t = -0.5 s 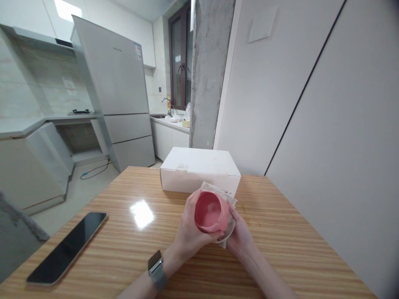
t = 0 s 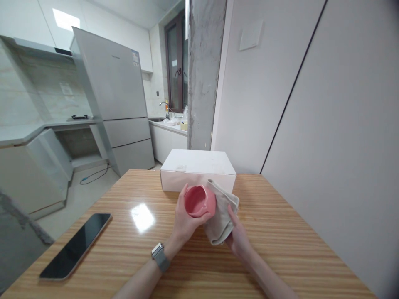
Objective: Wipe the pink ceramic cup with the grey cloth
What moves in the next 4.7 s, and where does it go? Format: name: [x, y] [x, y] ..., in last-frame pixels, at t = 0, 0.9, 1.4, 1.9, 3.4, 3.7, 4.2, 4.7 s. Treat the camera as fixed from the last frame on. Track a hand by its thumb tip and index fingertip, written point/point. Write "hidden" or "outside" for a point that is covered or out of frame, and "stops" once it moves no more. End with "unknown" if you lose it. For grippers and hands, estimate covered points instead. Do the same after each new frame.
pink ceramic cup: [199, 202] [247, 210] [256, 210] [252, 210] stops
grey cloth: [221, 213] [275, 262] [279, 265] [283, 263] stops
left hand: [209, 212]/[187, 185] [256, 223]/[242, 189] [274, 232]/[253, 191] [218, 240]/[218, 243] [198, 254]/[198, 265] stops
right hand: [226, 204]/[215, 203] [279, 248]/[277, 226] [283, 247]/[280, 231] [234, 256]/[231, 264] [216, 263]/[207, 266] stops

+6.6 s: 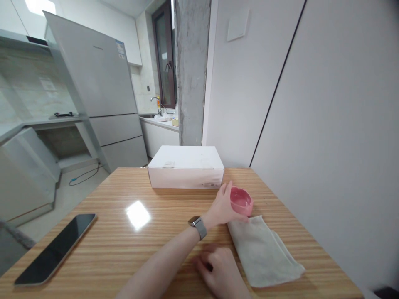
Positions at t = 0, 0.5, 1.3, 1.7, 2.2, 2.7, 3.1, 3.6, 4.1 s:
pink ceramic cup: [240, 202] [197, 196] [144, 196] stops
grey cloth: [264, 251] [264, 251] [264, 251] [264, 249] [186, 250] [116, 254] [109, 257] stops
left hand: [251, 225]/[233, 183] [203, 207]/[196, 183] [150, 202]/[137, 188] [157, 206]/[146, 188] [173, 251]/[176, 234] [104, 247]/[106, 235] [174, 251]/[177, 256] [185, 256]/[183, 265] [184, 255]/[183, 265]
right hand: [197, 259]/[202, 272] [190, 278]/[204, 274] [216, 248]/[216, 250] [246, 259]/[247, 237] [180, 279]/[177, 247] unknown

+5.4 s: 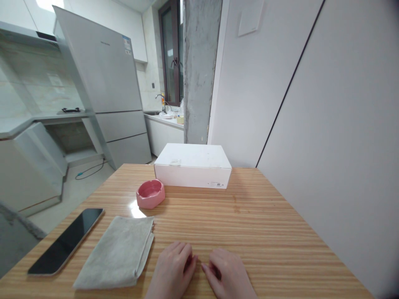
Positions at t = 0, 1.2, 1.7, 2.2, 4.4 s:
pink ceramic cup: [151, 194] [151, 194] [152, 193] hidden [196, 197]
grey cloth: [118, 252] [118, 252] [118, 252] [118, 252] [230, 248]
left hand: [191, 254]/[190, 262] [190, 254]/[190, 262] [160, 201]/[149, 177] unknown
right hand: [207, 264]/[213, 276] [209, 266]/[210, 276] [208, 267]/[209, 277] [208, 267]/[210, 277] [232, 232]/[224, 230]

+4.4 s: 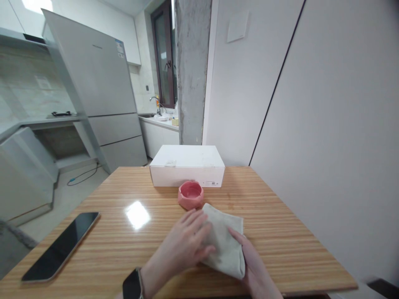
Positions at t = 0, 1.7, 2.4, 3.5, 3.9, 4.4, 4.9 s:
pink ceramic cup: [191, 195] [184, 202] [188, 199] [187, 203] [189, 203] [191, 200] [188, 204]
grey cloth: [222, 239] [192, 203] [198, 194] [197, 197] [197, 196] [201, 193] [198, 198]
left hand: [212, 249]/[214, 226] [186, 190]/[191, 188] [185, 190]/[194, 190] [184, 187]/[196, 189] [185, 188]/[193, 193] [186, 189]/[200, 191] [189, 185]/[196, 191]
right hand: [225, 227]/[218, 225] [188, 227]/[177, 213] [190, 205]/[186, 201] [189, 212]/[185, 208] [190, 210]/[186, 208] [193, 207]/[189, 202] [191, 209]/[187, 206]

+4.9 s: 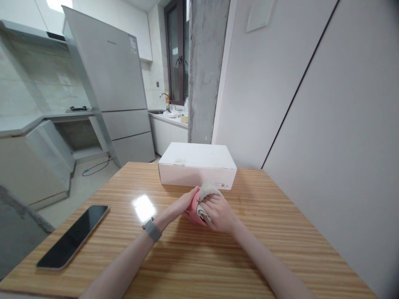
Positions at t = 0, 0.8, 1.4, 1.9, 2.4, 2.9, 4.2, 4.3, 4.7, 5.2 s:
pink ceramic cup: [197, 207] [198, 203] [201, 201] [197, 206] [204, 199] [197, 212] [204, 202] [200, 206] [200, 209] [200, 199]
grey cloth: [209, 202] [211, 200] [212, 197] [208, 201] [218, 193] [210, 203] [217, 196] [213, 199] [212, 199] [223, 192]
left hand: [199, 186]/[206, 193] [194, 186]/[207, 192] [198, 190]/[208, 189] [195, 187]/[203, 192] [201, 194]/[210, 192] [199, 191]/[207, 195] [202, 193]/[209, 190] [199, 189]/[210, 194] [200, 191]/[208, 195] [191, 184]/[198, 190]
right hand: [201, 212]/[197, 209] [201, 215]/[195, 205] [203, 212]/[198, 204] [199, 216]/[194, 208] [213, 200]/[210, 208] [201, 216]/[199, 219] [211, 200]/[209, 209] [205, 210]/[204, 215] [205, 208]/[203, 215] [233, 182]/[224, 183]

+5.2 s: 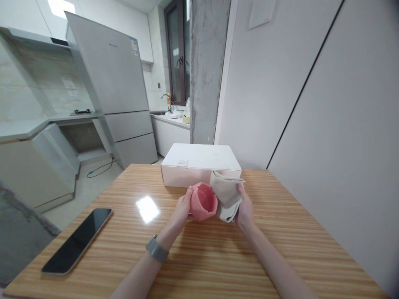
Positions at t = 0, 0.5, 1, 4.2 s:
pink ceramic cup: [203, 202] [207, 205] [208, 205] [220, 210]
left hand: [193, 187]/[201, 192] [194, 189]/[210, 197] [195, 190]/[209, 196] [204, 194]/[219, 202]
right hand: [237, 184]/[228, 185] [220, 192]/[212, 193] [226, 191]/[217, 187] [232, 186]/[228, 188]

